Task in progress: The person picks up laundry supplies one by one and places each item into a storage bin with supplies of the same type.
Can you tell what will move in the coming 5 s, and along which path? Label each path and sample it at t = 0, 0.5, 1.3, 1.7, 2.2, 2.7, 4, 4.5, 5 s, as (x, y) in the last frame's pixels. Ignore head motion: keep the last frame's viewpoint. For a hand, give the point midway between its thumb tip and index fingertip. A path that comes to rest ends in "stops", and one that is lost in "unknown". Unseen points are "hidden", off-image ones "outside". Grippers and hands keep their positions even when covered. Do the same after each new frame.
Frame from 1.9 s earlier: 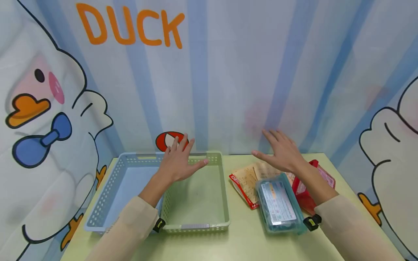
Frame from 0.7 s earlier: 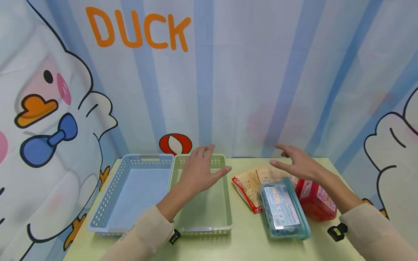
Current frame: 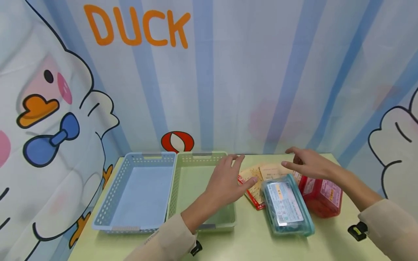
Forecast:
teal laundry pod box: (286, 205) (286, 205) (286, 205) (287, 203) (282, 203) (279, 204) (278, 203) (278, 201) (280, 182)
left hand: (246, 165) (265, 177) (287, 202) (291, 204) (282, 194) (270, 192) (265, 189) (263, 187) (264, 174)
right hand: (277, 157) (282, 167) (285, 177) (283, 177) (272, 173) (263, 170) (277, 183) (277, 179) (280, 159)

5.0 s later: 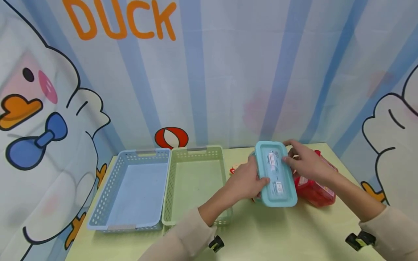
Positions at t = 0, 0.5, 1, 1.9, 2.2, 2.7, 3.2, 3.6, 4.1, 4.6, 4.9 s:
teal laundry pod box: (275, 175) (266, 160) (257, 151) (235, 147) (225, 149) (210, 154) (196, 164) (189, 174) (185, 182) (182, 187) (181, 188)
left hand: (259, 167) (250, 155) (240, 149) (221, 144) (210, 147) (197, 151) (186, 160) (180, 169) (175, 174) (173, 179) (172, 178)
right hand: (275, 152) (270, 137) (263, 129) (244, 128) (234, 130) (220, 134) (209, 143) (202, 152) (198, 159) (195, 164) (194, 165)

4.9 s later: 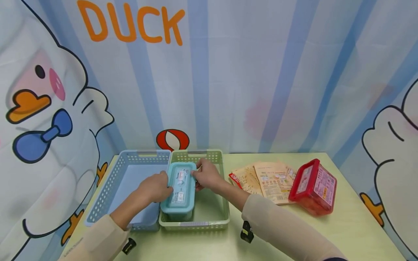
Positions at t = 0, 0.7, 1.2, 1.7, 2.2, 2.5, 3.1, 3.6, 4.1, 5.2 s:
left hand: (171, 180) (171, 177) (172, 177) (172, 177) (172, 176) (172, 176) (172, 177) (171, 176) (172, 181) (192, 158)
right hand: (194, 167) (194, 169) (195, 169) (195, 169) (195, 169) (195, 169) (194, 169) (195, 169) (195, 166) (204, 158)

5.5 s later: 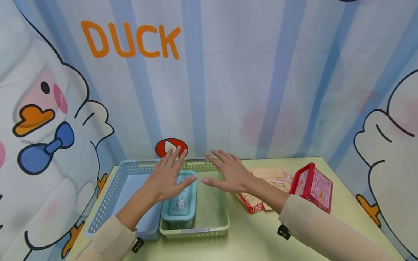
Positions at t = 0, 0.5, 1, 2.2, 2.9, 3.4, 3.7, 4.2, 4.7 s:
left hand: (192, 161) (197, 160) (206, 160) (234, 167) (257, 169) (269, 183) (273, 188) (276, 190) (280, 192)
right hand: (204, 163) (216, 161) (225, 157) (242, 153) (255, 144) (271, 140) (279, 142) (292, 150) (303, 159)

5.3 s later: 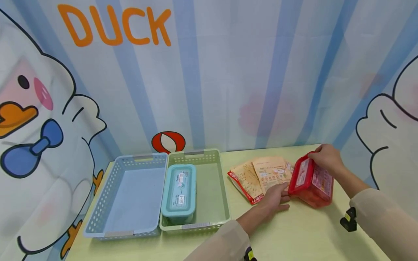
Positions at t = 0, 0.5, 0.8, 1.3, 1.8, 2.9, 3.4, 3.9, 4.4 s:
red laundry pod box: (312, 181) (312, 179) (309, 173) (300, 169) (297, 167) (284, 168) (276, 167) (270, 167) (261, 166)
left hand: (282, 179) (281, 176) (277, 172) (272, 170) (276, 171) (267, 172) (260, 175) (253, 176) (249, 177)
right hand: (304, 153) (307, 152) (305, 147) (300, 143) (296, 142) (280, 143) (274, 142) (269, 143) (261, 143)

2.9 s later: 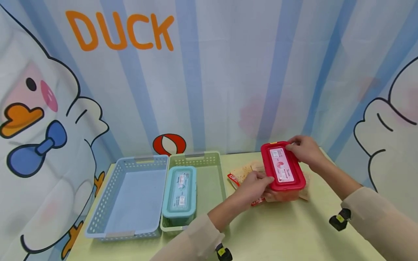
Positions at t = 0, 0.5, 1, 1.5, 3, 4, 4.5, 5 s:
red laundry pod box: (283, 169) (275, 168) (269, 168) (261, 167) (234, 168) (221, 175) (217, 180) (214, 184)
left hand: (266, 174) (259, 177) (253, 177) (249, 178) (220, 179) (209, 185) (205, 189) (203, 195)
right hand: (280, 145) (273, 145) (268, 145) (261, 145) (238, 144) (227, 151) (224, 156) (220, 159)

